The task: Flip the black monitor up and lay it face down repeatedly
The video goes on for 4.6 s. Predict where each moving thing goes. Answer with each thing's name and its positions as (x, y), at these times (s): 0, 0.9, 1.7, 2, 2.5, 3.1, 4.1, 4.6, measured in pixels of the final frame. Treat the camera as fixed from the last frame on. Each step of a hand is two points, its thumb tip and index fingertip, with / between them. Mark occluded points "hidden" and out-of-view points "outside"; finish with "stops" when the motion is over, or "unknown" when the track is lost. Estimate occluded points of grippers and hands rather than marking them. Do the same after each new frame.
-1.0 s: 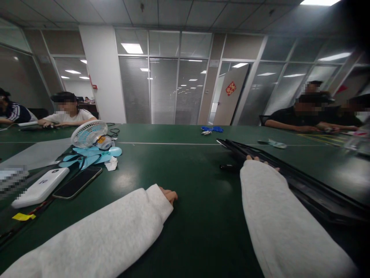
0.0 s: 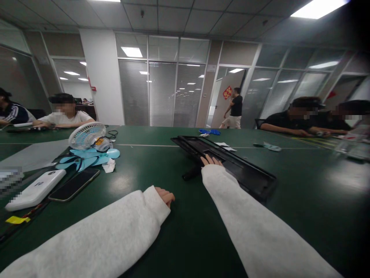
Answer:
black monitor: (223, 161) (176, 164) stops
left hand: (168, 198)/(172, 201) (179, 224)/(182, 217) (176, 207)/(184, 200) (167, 183)/(170, 171) (167, 182)/(169, 166) (168, 183)/(170, 166) stops
right hand: (204, 167)/(202, 159) (181, 179)/(173, 170) (183, 171)/(183, 164) (184, 172)/(190, 168) (185, 171)/(193, 167) stops

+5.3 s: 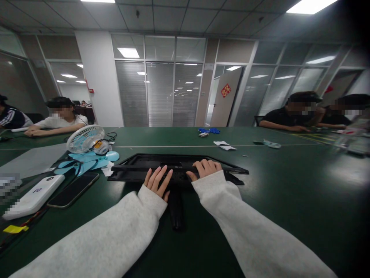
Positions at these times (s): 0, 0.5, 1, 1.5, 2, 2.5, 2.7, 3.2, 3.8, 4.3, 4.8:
right hand: (188, 171)/(195, 167) (188, 171)/(194, 168) (185, 172)/(189, 167) (185, 173)/(188, 169) (184, 177)/(188, 173) (185, 179)/(188, 174) (185, 179)/(187, 173) (177, 188)/(173, 170) (178, 184)/(175, 174) (179, 184)/(175, 174) (179, 184)/(187, 176)

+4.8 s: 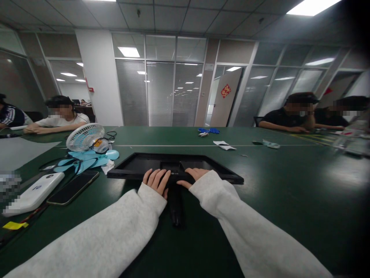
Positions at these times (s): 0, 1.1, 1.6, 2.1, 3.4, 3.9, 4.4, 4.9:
black monitor: (175, 168) (253, 160) (270, 165) (270, 165) (274, 168) (274, 169) (252, 168) (229, 163)
left hand: (167, 185)/(170, 171) (164, 190)/(167, 186) stops
right hand: (178, 181)/(186, 174) (240, 161)/(256, 166) (262, 163)/(270, 167) (271, 163)/(287, 168) (256, 168)/(261, 169) (252, 168)/(260, 168) (215, 173)/(226, 165) (204, 175)/(211, 164)

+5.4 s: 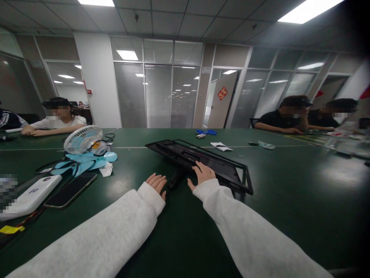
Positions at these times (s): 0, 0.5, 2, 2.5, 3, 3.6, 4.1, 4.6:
black monitor: (199, 163) (180, 166) (177, 169) stops
left hand: (164, 191)/(167, 181) (169, 197)/(175, 181) (169, 191)/(173, 175) stops
right hand: (190, 179)/(193, 168) (185, 183)/(184, 176) (186, 176)/(192, 171) (188, 176)/(192, 171) (188, 176)/(190, 170) (187, 177)/(186, 171) stops

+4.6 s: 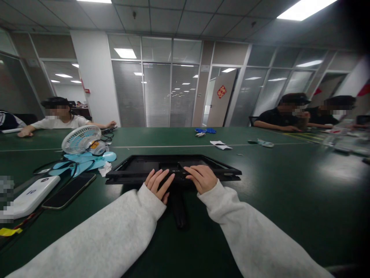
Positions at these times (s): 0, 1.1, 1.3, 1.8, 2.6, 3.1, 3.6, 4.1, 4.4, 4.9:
right hand: (188, 175)/(186, 168) (187, 177)/(185, 170) (187, 177)/(185, 170) (187, 178)/(185, 171) (184, 183)/(182, 171) (181, 182)/(177, 173) (181, 181)/(177, 173) (185, 181)/(178, 172) (186, 180)/(179, 172) (184, 179)/(181, 171)

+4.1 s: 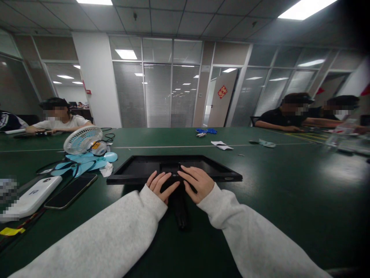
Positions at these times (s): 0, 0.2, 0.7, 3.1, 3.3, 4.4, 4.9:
black monitor: (174, 169) (174, 169) (173, 169) (163, 168) (166, 169) hidden hidden
left hand: (168, 188)/(179, 183) (168, 189)/(179, 183) (167, 189)/(178, 183) (164, 189)/(173, 181) (142, 160)/(141, 155) unknown

